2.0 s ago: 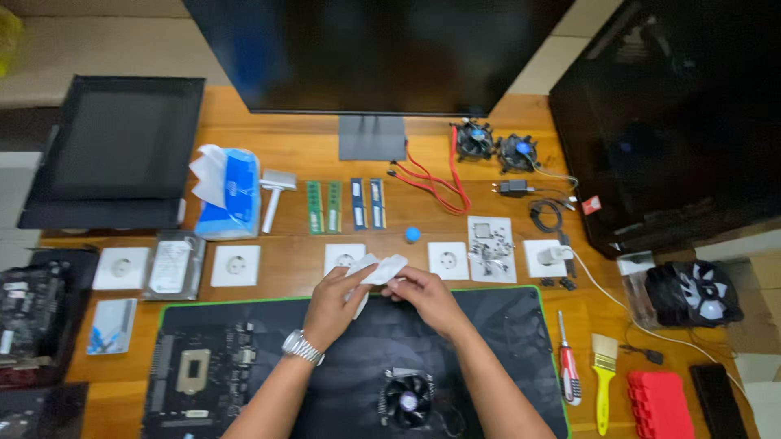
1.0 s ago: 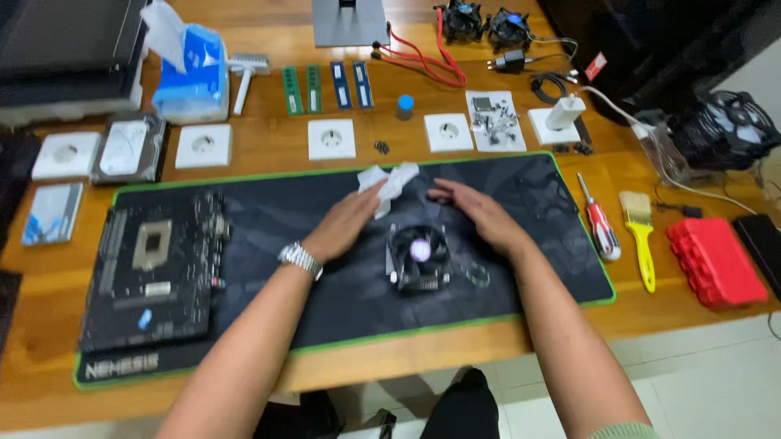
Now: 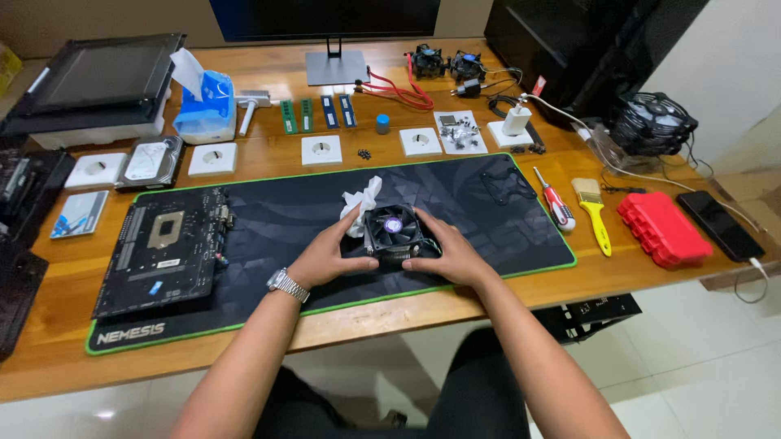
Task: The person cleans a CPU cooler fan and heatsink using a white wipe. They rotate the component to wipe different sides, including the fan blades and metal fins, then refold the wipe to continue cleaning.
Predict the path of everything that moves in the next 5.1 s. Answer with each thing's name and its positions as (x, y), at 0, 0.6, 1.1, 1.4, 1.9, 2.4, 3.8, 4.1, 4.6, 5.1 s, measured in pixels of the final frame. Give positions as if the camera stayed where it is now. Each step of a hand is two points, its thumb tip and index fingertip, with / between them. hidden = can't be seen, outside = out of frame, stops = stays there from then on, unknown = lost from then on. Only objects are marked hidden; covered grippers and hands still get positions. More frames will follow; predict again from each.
white wipe: (360, 201) (359, 198) (380, 190) (382, 186) (375, 122) (367, 138) (426, 104) (438, 94) (450, 90) (411, 117)
CPU cooler with black fan, purple hub label and metal heatsink: (393, 232) (392, 227) (387, 225) (387, 225) (387, 225) (387, 225) (388, 224) (385, 222) (380, 217) (380, 177)
left hand: (377, 268)/(365, 200) (371, 245)/(359, 202) (383, 188)/(381, 166) (379, 174)/(374, 164) (389, 111)/(376, 106) (365, 110)/(365, 111) (381, 257)/(370, 194) (384, 246)/(377, 200) (372, 229)/(374, 202) (375, 201)/(370, 163)
right hand: (405, 274)/(411, 210) (406, 266)/(409, 204) (387, 193)/(387, 159) (409, 178)/(406, 182) (385, 97)/(388, 94) (372, 106)/(380, 103) (409, 83)/(408, 80) (420, 68)/(421, 67) (434, 63)/(432, 60) (393, 111)/(390, 111)

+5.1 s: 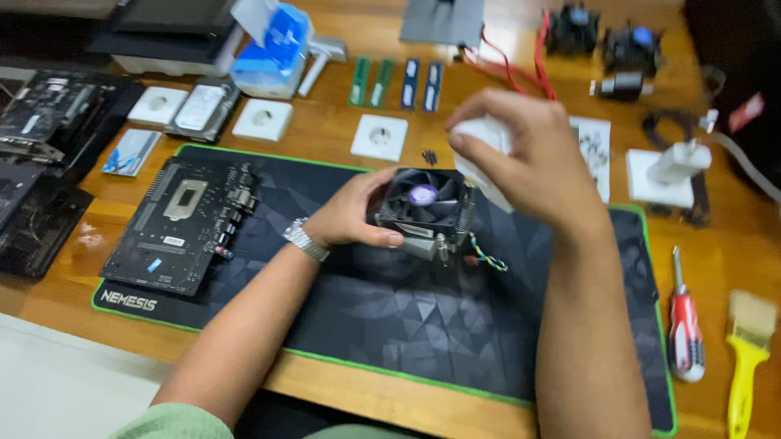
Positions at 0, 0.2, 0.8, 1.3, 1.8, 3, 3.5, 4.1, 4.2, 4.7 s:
white wipe: (484, 149) (478, 144) (470, 149) (452, 164) (442, 174) (482, 131) (433, 141) (445, 148) (453, 137) (451, 135)
CPU cooler with black fan, purple hub label and metal heatsink: (423, 210) (412, 189) (383, 172) (386, 141) (376, 152) (389, 136) (392, 138) (394, 134) (400, 137) (403, 136)
left hand: (400, 248)/(419, 183) (402, 227)/(415, 156) (368, 210)/(375, 142) (366, 203)/(375, 97) (352, 215)/(378, 99) (373, 188)/(368, 76) (381, 192)/(395, 107) (383, 186)/(395, 118) (391, 192)/(401, 128) (393, 193)/(397, 126)
right hand: (451, 142)/(449, 139) (447, 138)/(445, 121) (433, 127)/(439, 144) (398, 209)/(412, 95) (388, 227)/(407, 101) (468, 139)/(471, 91) (430, 152)/(414, 130) (447, 154)/(431, 141) (452, 152)/(442, 132) (459, 134)/(449, 124)

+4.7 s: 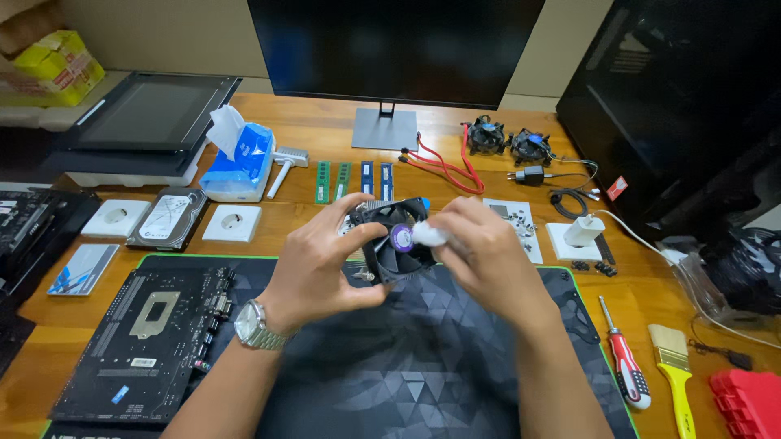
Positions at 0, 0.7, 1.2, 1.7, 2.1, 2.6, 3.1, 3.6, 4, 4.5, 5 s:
white wipe: (432, 235) (411, 248) (405, 249) (429, 220) (399, 240) (401, 240) (402, 227) (425, 246) (418, 254) (427, 257) (438, 243)
CPU cooler with black fan, purple hub label and metal heatsink: (393, 239) (392, 242) (386, 241) (387, 233) (382, 236) (380, 231) (379, 227) (387, 230) (389, 233) (394, 238) (395, 241)
left hand: (390, 287)/(390, 233) (400, 285)/(393, 234) (397, 279)/(390, 231) (393, 275)/(382, 226) (395, 273)/(383, 226) (387, 269)/(380, 223) (385, 268)/(373, 220) (394, 278)/(382, 228) (390, 278)/(384, 229) (391, 274)/(393, 235) (388, 285)/(389, 237)
right hand: (438, 234)/(429, 227) (421, 249)/(408, 241) (423, 253)/(400, 255) (439, 223)/(430, 218) (406, 248)/(396, 245) (399, 256)/(384, 249) (410, 240)/(395, 239) (419, 253)/(417, 246) (416, 259)/(401, 257) (424, 264)/(424, 249) (436, 256)/(427, 247)

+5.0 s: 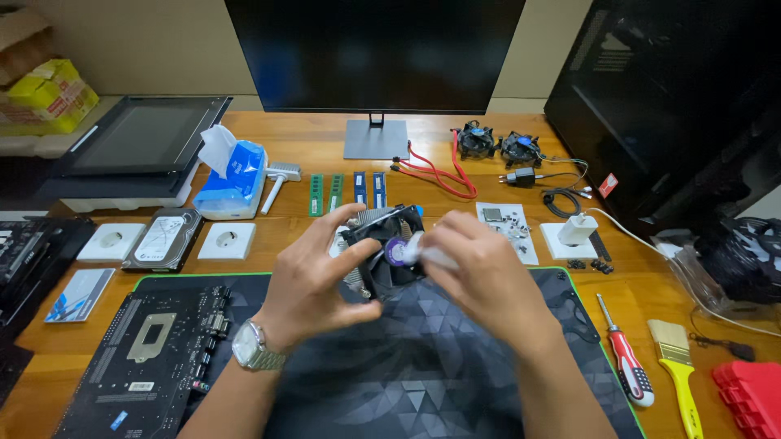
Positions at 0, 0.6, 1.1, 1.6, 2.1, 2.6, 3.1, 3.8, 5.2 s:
white wipe: (427, 251) (429, 242) (454, 222) (452, 214) (419, 246) (411, 259) (426, 247) (408, 265) (401, 268)
CPU cooler with black fan, purple hub label and metal heatsink: (386, 251) (388, 252) (383, 242) (403, 313) (384, 332) stops
left hand: (382, 296)/(379, 248) (385, 300)/(380, 246) (380, 281)/(370, 236) (398, 345)/(398, 289) (380, 363)/(381, 312) (389, 299)/(369, 238) (392, 249)/(397, 245) (373, 236)/(364, 272) (374, 241)/(369, 267)
right hand: (427, 265)/(417, 256) (431, 250)/(424, 240) (445, 235)/(430, 227) (450, 216)/(448, 196) (401, 255)/(408, 231) (389, 259)/(389, 254) (392, 249)/(397, 239) (381, 270)/(376, 255) (386, 268)/(377, 254)

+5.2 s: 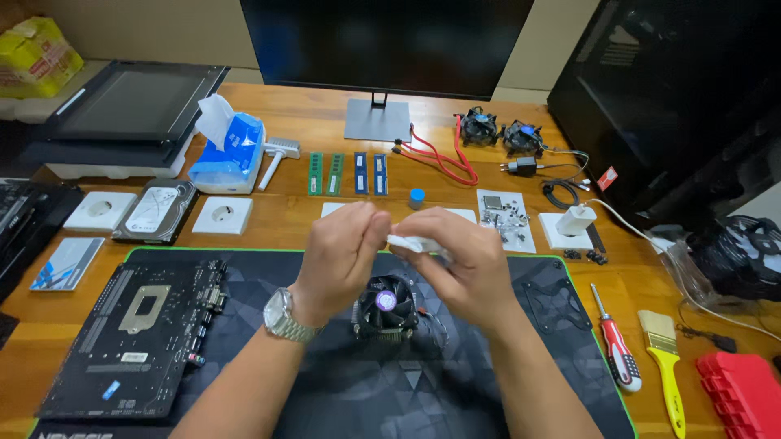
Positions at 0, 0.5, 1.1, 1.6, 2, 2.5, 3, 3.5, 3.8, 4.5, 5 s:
white wipe: (412, 245) (384, 274) (369, 279) (377, 273) (398, 256) (392, 275) (373, 278) (371, 280) (367, 282) (368, 290) (371, 284)
CPU cooler with black fan, purple hub label and metal heatsink: (386, 307) (386, 307) (381, 309) (381, 308) (385, 306) (384, 308) (374, 309) (367, 306) stops
left hand: (387, 217)/(378, 244) (341, 269)/(353, 270) (372, 340)/(366, 280) (370, 342)/(365, 278) (364, 336)/(367, 269) (370, 340)/(367, 265) (372, 342)/(367, 268) stops
right hand: (397, 245)/(390, 230) (392, 279)/(379, 267) (383, 284)/(367, 277) (385, 277)/(369, 274) (394, 269)/(386, 259) (395, 285)/(392, 273) (378, 288)/(377, 281) (376, 289)/(377, 284) (372, 290)/(375, 287) (371, 302)/(372, 293) (368, 295)/(373, 291)

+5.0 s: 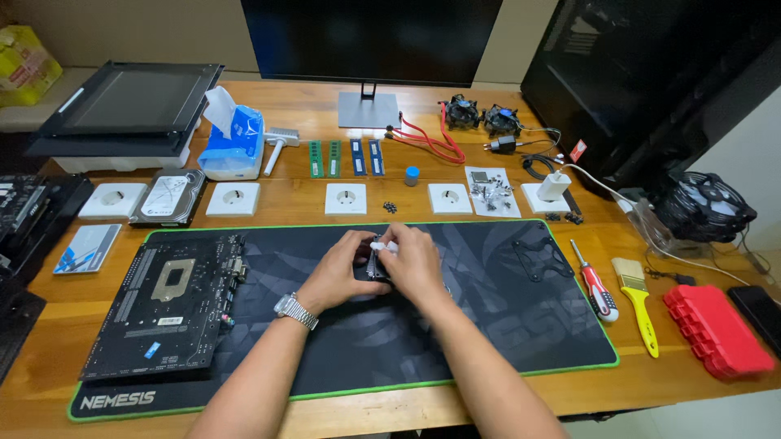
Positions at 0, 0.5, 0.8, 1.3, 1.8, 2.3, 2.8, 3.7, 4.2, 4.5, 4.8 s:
white wipe: (382, 246) (400, 258) (414, 232) (380, 247) (386, 237) (385, 237) (384, 239) (383, 242) (383, 245) (383, 244) (391, 244)
right hand: (380, 256)/(384, 252) (400, 270)/(399, 261) (406, 238)/(412, 229) (384, 254)/(385, 247) (385, 244)/(394, 241) (383, 242)/(394, 240) (378, 251)/(385, 246) (378, 252)/(385, 247) (381, 251)/(387, 248) (381, 255)/(384, 249) (388, 244)/(392, 241)

